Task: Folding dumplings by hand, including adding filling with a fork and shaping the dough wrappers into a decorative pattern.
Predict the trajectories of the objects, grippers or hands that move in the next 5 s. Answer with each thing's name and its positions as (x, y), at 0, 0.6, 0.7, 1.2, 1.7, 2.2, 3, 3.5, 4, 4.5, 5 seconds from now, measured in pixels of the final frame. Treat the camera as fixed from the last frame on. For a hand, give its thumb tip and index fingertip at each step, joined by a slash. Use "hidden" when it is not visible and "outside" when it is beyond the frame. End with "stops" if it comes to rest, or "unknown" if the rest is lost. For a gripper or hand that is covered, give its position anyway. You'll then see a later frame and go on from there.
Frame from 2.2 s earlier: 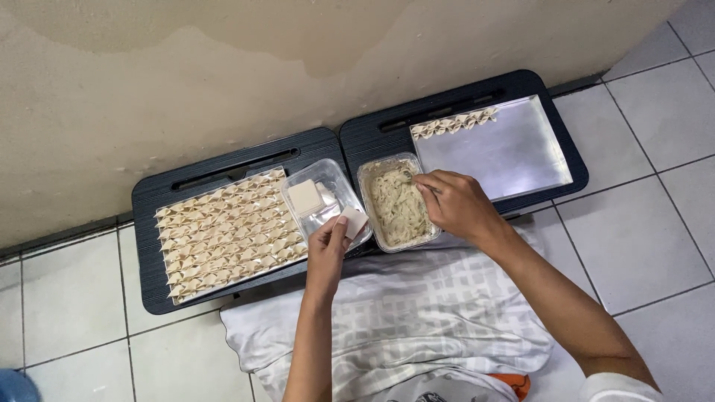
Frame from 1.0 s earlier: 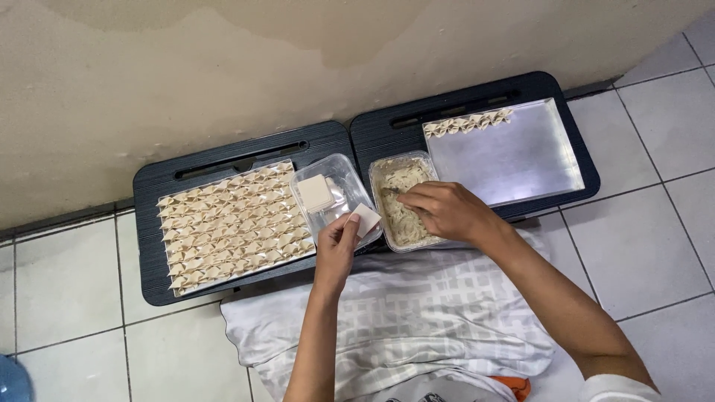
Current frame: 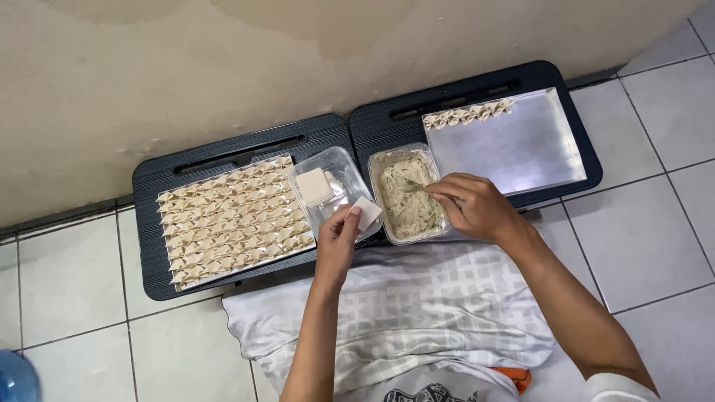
metal fork: (422, 188) (429, 190) (428, 191) (462, 183) (451, 200) (441, 208) (458, 201) (469, 212) (481, 218) (490, 227) (496, 225)
square dumpling wrapper: (366, 213) (366, 213) (366, 214) (366, 218) (391, 232) (398, 245) (391, 235) (387, 234) (390, 242) (394, 245) (397, 241)
left hand: (356, 212)/(367, 212) (356, 210)/(369, 212) (356, 209)/(369, 212) (357, 217)/(369, 217) (379, 227)/(395, 231) (381, 233)/(395, 250) (373, 234)/(395, 254) (372, 237)/(389, 269) (379, 232)/(392, 263) (377, 241)/(396, 259) (381, 239)/(398, 248)
right hand: (435, 192)/(427, 195) (439, 195)/(433, 197) (438, 196)/(430, 196) (470, 180)/(459, 180) (471, 188)/(458, 190) (458, 194)/(448, 198) (484, 189)/(466, 188) (500, 205)/(472, 204) (505, 212)/(479, 217) (515, 224)/(496, 225) (517, 225)/(500, 225)

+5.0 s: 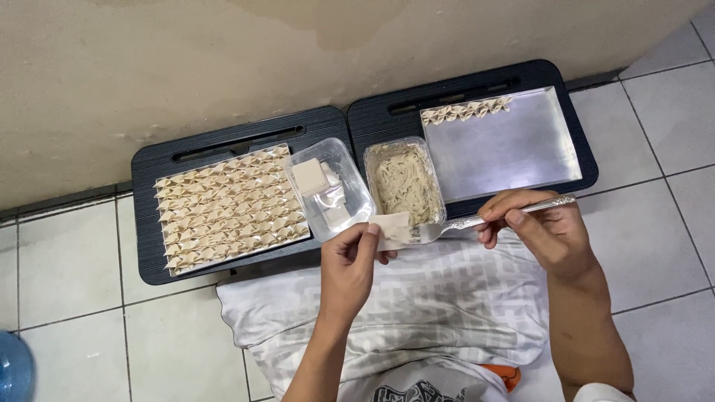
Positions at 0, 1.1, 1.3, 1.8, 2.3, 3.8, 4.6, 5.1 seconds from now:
metal fork: (489, 218) (487, 226) (488, 226) (483, 219) (485, 213) (491, 230) (493, 235) (500, 238)
right hand: (509, 218)/(493, 218) (504, 233)/(486, 220) (507, 234)/(488, 222) (505, 225)/(488, 219) (513, 214)/(494, 212) (510, 240)/(498, 237) (501, 252)/(496, 239) (521, 249)/(507, 244)

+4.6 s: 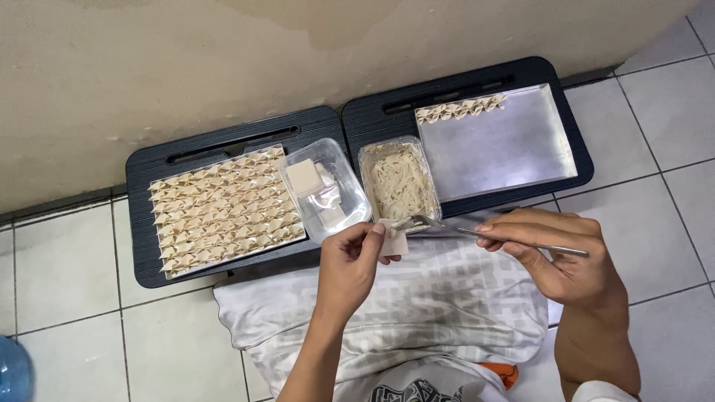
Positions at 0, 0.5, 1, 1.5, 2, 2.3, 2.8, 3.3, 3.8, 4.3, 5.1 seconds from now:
metal fork: (489, 236) (497, 238) (466, 190) (446, 183) stops
square dumpling wrapper: (392, 237) (385, 232) (379, 225) (382, 226) (380, 219) (371, 219) (371, 230) (377, 230) (375, 231) (370, 231) (368, 231)
left hand: (382, 229)/(393, 237) (368, 223)/(388, 237) (364, 222)/(386, 236) (362, 227)/(381, 238) (361, 226)/(380, 245) (356, 232)/(381, 243) (371, 252)/(370, 221) (375, 238)/(379, 224) (374, 236)/(378, 224) (380, 236)/(381, 228) (372, 235)/(378, 233)
right hand: (499, 252)/(494, 239) (519, 248)/(505, 244) (478, 186)/(467, 184) (459, 177)/(473, 159) (377, 260)/(393, 247) (371, 238)/(375, 242) (390, 239)/(393, 236) (390, 225)/(397, 228) (389, 223)/(390, 216) (388, 224)/(382, 223) (383, 223)/(380, 220)

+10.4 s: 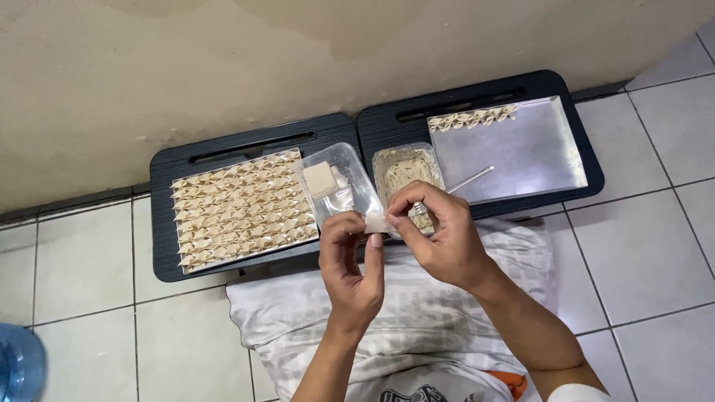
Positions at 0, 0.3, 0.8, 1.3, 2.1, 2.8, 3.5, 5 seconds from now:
square dumpling wrapper: (380, 223) (377, 226) (384, 232) (389, 237) (393, 247) (393, 249) (391, 247) (399, 264)
left hand: (374, 234)/(365, 227) (372, 235)/(366, 236) (383, 244)/(381, 244) (384, 255)/(388, 243) (388, 260)/(398, 250) (388, 267)/(391, 255) (393, 267)/(391, 253) (389, 270)/(392, 265)
right hand: (391, 217)/(391, 216) (390, 218)/(385, 218) (395, 223)/(391, 220) (400, 234)/(399, 223) (407, 243)/(401, 232) (407, 243)/(403, 233) (403, 240)/(399, 227) (407, 260)/(397, 245)

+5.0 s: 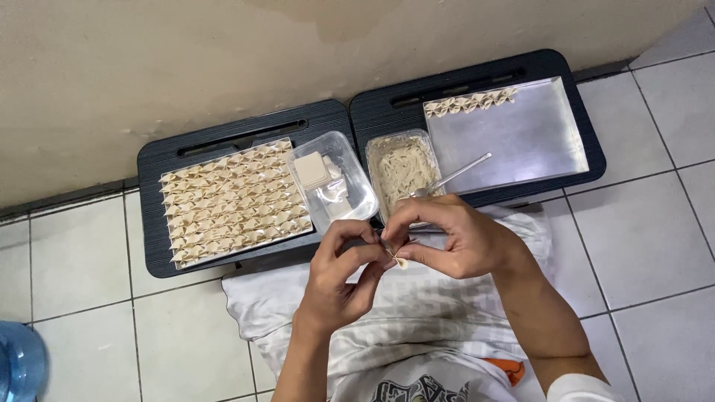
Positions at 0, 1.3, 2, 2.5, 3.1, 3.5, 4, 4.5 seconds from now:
square dumpling wrapper: (395, 258) (382, 233) (377, 236) (374, 232) (365, 227) (360, 226) (359, 231) (364, 234)
left hand: (386, 264)/(388, 259) (388, 241)/(378, 238) (382, 250)/(375, 239) (380, 247)/(371, 233) (369, 239)/(358, 233) (368, 237)/(357, 234) (365, 240)/(352, 234) (369, 246)/(356, 240)
right hand: (404, 254)/(393, 240) (392, 237)/(396, 219) (389, 241)/(392, 225) (385, 239)/(389, 221) (387, 236)/(391, 227) (379, 237)/(379, 229) (380, 248)/(376, 243) (386, 237)/(377, 229)

